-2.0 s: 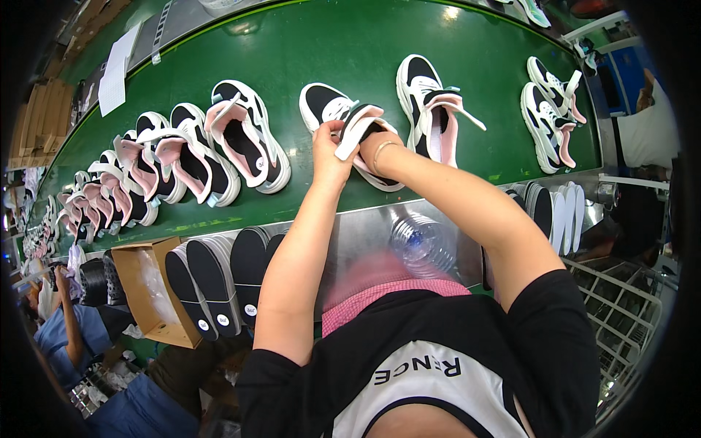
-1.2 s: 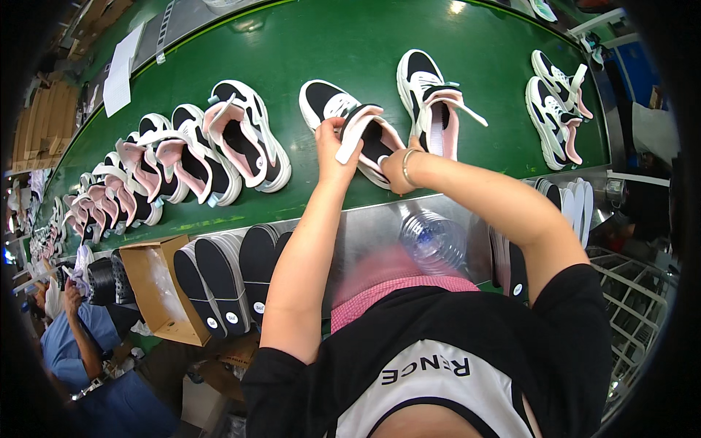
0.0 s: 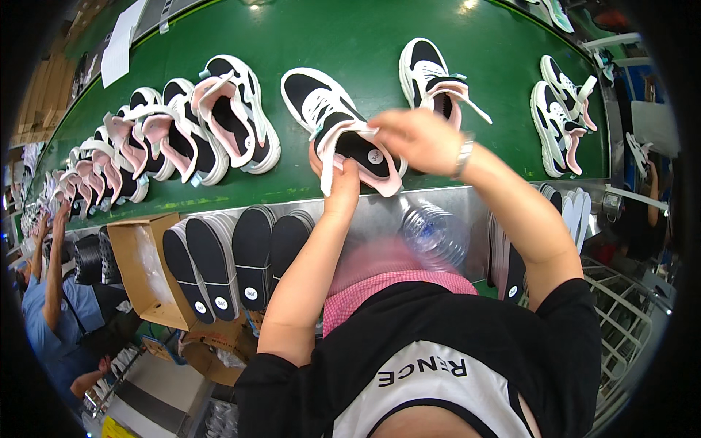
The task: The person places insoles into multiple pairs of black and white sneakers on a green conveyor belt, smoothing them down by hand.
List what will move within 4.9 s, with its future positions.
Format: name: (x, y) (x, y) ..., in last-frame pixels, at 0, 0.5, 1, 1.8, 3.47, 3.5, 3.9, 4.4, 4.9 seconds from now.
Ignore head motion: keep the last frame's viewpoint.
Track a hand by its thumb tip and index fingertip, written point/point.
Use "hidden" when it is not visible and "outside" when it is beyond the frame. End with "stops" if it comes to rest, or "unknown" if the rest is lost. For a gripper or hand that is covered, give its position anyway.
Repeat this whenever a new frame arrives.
black and white sneaker with pink lining: (340, 128) (345, 118) (347, 116) (348, 118) (322, 105) stops
black and white sneaker with pink lining: (432, 88) (432, 88) (432, 88) (432, 88) (432, 88) (435, 109) (432, 117) (422, 114) (418, 112)
black insole with size sticker: (360, 152) hidden hidden (369, 132) (339, 110) stops
black insole with size sticker: hidden hidden hidden hidden (565, 238) (565, 235) (550, 204) (451, 129) (435, 119)
left hand: (348, 161)/(314, 135) (349, 147)/(330, 124) (355, 140)/(336, 122) (346, 105)/(336, 90) (445, 102)/(444, 59) (451, 107)/(450, 67) (429, 89)/(416, 76) (423, 93)/(409, 83) (419, 93)/(403, 83)
right hand: (384, 138)/(375, 135) (353, 145)/(358, 137) (357, 152)/(360, 150) (399, 181)/(391, 171) (550, 244)/(563, 241) (545, 250)/(560, 248) (536, 204)/(530, 205) (461, 160)/(463, 139) (439, 144)/(437, 142)

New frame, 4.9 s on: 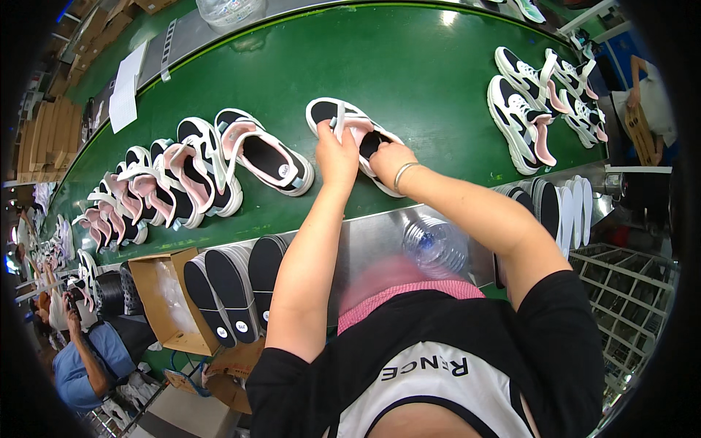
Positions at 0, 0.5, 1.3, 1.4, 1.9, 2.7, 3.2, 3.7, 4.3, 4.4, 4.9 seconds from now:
black and white sneaker with pink lining: (357, 142) (358, 145) (359, 153) (358, 155) (359, 147) (331, 142) stops
black and white sneaker with pink lining: (519, 125) (519, 125) (519, 125) (519, 125) (519, 125) (519, 125) (519, 125) (488, 107) (432, 133) (417, 172) (424, 220)
black and white sneaker with pink lining: (528, 78) (528, 78) (528, 78) (528, 78) (528, 78) (528, 78) (528, 78) (529, 84) (497, 107) (486, 144) (477, 204)
clear plastic bottle: (435, 246) (435, 246) (435, 246) (435, 246) (435, 246) (436, 231) (216, 309) (242, 318) (234, 315) stops
black insole with size sticker: (371, 147) (372, 147) (374, 169) (375, 170) (377, 152) (336, 148) stops
left hand: (346, 127)/(332, 121) (347, 127)/(333, 121) (329, 149)/(311, 146) (327, 150)/(310, 147) (337, 129)/(334, 123) (429, 261)/(425, 255) (237, 333)/(228, 329) (320, 306)/(298, 297) (452, 209)/(417, 184) (462, 206)/(416, 176) (449, 208)/(447, 206)
right hand: (383, 170)/(383, 167) (368, 161)/(360, 149) (399, 167)/(390, 154) (408, 156)/(400, 142) (399, 191)/(389, 182) (469, 228)/(470, 207) (545, 149)/(544, 139) (520, 115)/(520, 114) (491, 145)/(487, 143) (476, 186)/(474, 178) (458, 255)/(461, 248)

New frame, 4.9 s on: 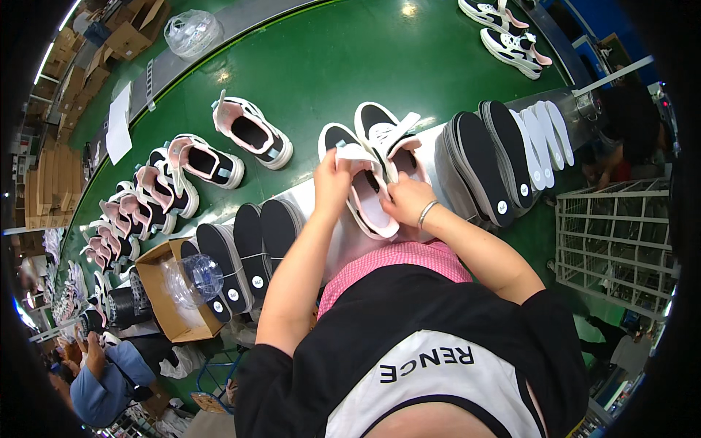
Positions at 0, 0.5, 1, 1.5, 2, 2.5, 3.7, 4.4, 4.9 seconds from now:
black and white sneaker with pink lining: (359, 182) (348, 176) (315, 184) (315, 184) (315, 184) (315, 184) (315, 184) (350, 186) (345, 180)
black insole with size sticker: hidden hidden hidden hidden (476, 227) (475, 230) (491, 196) (401, 215) (361, 186)
black insole with size sticker: hidden hidden (477, 240) (477, 240) (478, 239) (481, 240) (523, 167) (509, 163) (509, 163)
left hand: (353, 154)/(356, 154) (335, 148)/(341, 150) (379, 245)/(377, 229) (459, 263)/(454, 261) (446, 247)/(448, 234) (454, 240)/(455, 231) (493, 242)/(481, 218) (338, 205)/(305, 186) (346, 172)/(334, 170)
right hand: (387, 202)/(394, 197) (382, 203)/(390, 196) (456, 277)/(455, 280) (465, 285)/(463, 288) (462, 244)/(470, 249) (464, 246)/(475, 249) (519, 215)/(530, 189) (418, 250)/(428, 237) (371, 212)/(376, 203)

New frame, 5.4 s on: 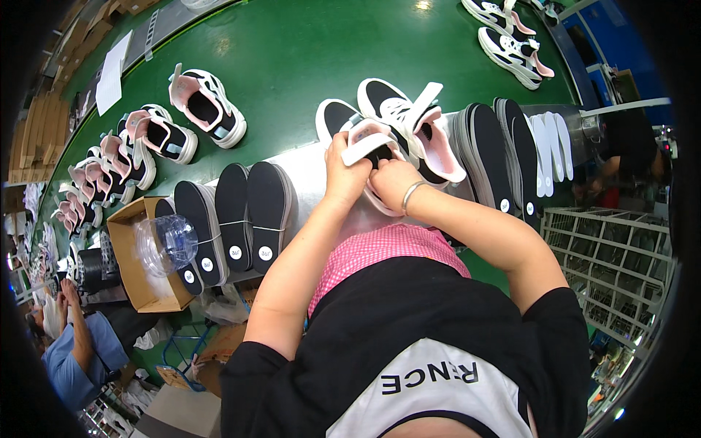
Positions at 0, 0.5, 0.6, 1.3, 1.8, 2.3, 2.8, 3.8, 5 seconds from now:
black and white sneaker with pink lining: (359, 153) (362, 152) (362, 152) (373, 154) (381, 161) (357, 144) stops
black and white sneaker with pink lining: (412, 131) (412, 131) (412, 131) (412, 131) (412, 131) (412, 131) (410, 129) (416, 145) (419, 149)
black insole with size sticker: (379, 157) (381, 155) (382, 155) (384, 161) (398, 176) (372, 161) stops
black insole with size sticker: (519, 159) (519, 159) (519, 159) (519, 159) (519, 159) (519, 159) (519, 159) (483, 195) (435, 152)
left hand: (361, 156)/(355, 136) (373, 156)/(357, 137) (372, 155)/(358, 136) (365, 130)/(372, 135) (365, 119)/(377, 134) (322, 111)/(316, 102) (157, 229)/(153, 231) (425, 120)/(408, 118) (426, 129)/(416, 123)
right hand: (380, 187)/(381, 185) (365, 180)/(377, 174) (363, 175)/(377, 174) (394, 194)/(390, 183) (378, 125)/(382, 124) (409, 138)/(413, 138) (444, 179)/(451, 162) (476, 191)/(480, 201) (429, 176)/(432, 175)

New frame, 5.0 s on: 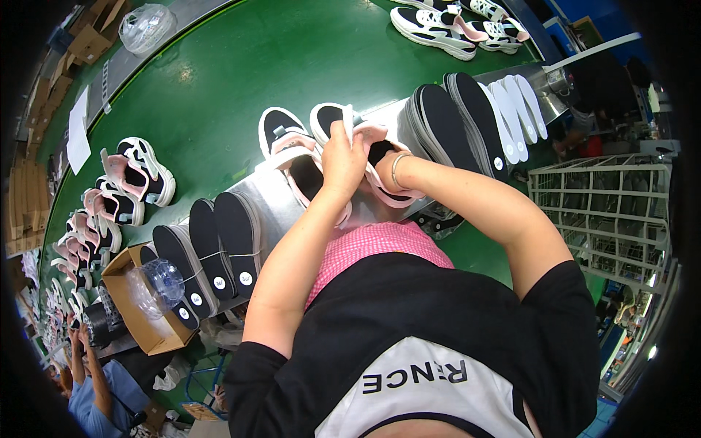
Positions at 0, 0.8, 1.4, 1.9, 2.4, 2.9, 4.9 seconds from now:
black and white sneaker with pink lining: (296, 162) (296, 162) (296, 162) (296, 162) (296, 162) (296, 162) (233, 92)
black and white sneaker with pink lining: (364, 153) (366, 153) (366, 149) (367, 156) (368, 155) (378, 152) (284, 87)
black insole with size sticker: (381, 152) (387, 161) (384, 164) (384, 155) (384, 155) (400, 162) hidden
left hand: (360, 134)/(348, 130) (361, 135)/(350, 132) (351, 147)/(343, 138) (358, 141)/(351, 133) (360, 144)/(352, 136) (362, 136)/(352, 130) (262, 102)/(228, 76)
right hand: (378, 180)/(384, 177) (406, 205)/(401, 190) (393, 201)/(394, 192) (377, 180)/(386, 180) (378, 180)/(391, 180) (416, 145)/(405, 142) (447, 64)/(445, 60)

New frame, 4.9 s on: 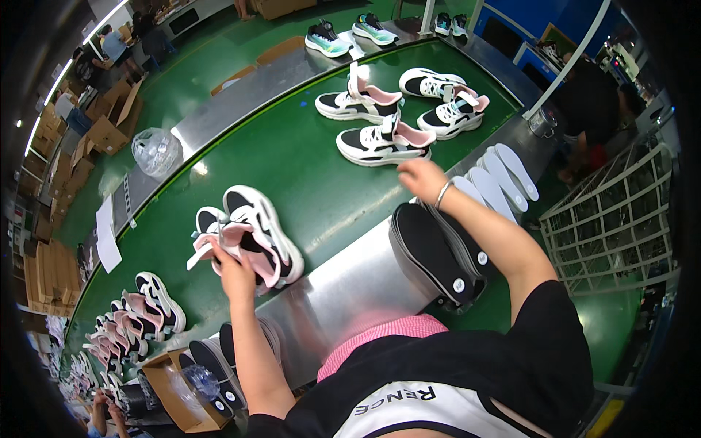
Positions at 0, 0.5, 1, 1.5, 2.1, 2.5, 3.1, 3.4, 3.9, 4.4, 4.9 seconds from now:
black and white sneaker with pink lining: (222, 243) (208, 267) stops
black and white sneaker with pink lining: (263, 235) (235, 250) stops
black and white sneaker with pink lining: (384, 145) (382, 149) (340, 157) (328, 280) (335, 294) (335, 293) (324, 275) (331, 282) (341, 284) (349, 285) (347, 285)
black and white sneaker with pink lining: (358, 104) (357, 107) (350, 123) (338, 239) (364, 262) stops
black insole with size sticker: (433, 250) hidden hidden hidden (428, 252) (419, 268) (342, 292) (354, 299) (352, 283) (357, 284) (358, 289)
left hand: (245, 256)/(212, 239) (246, 352)/(354, 200) outside (394, 394)/(389, 380) (325, 278)/(322, 271) (324, 273)/(323, 273) (320, 289)/(318, 270) (337, 285)/(326, 270) (340, 291)/(330, 272) (344, 290)/(335, 273) (345, 290)/(338, 273)
right hand: (403, 180)/(403, 173) (403, 125)/(400, 116) (355, 137)/(366, 132) (353, 275)/(364, 263) (428, 268)/(444, 251) (425, 288)/(435, 277) (352, 324)/(357, 307) (367, 323)/(372, 316) (350, 305)/(351, 295) (356, 305)/(349, 292) (378, 318)/(375, 307)

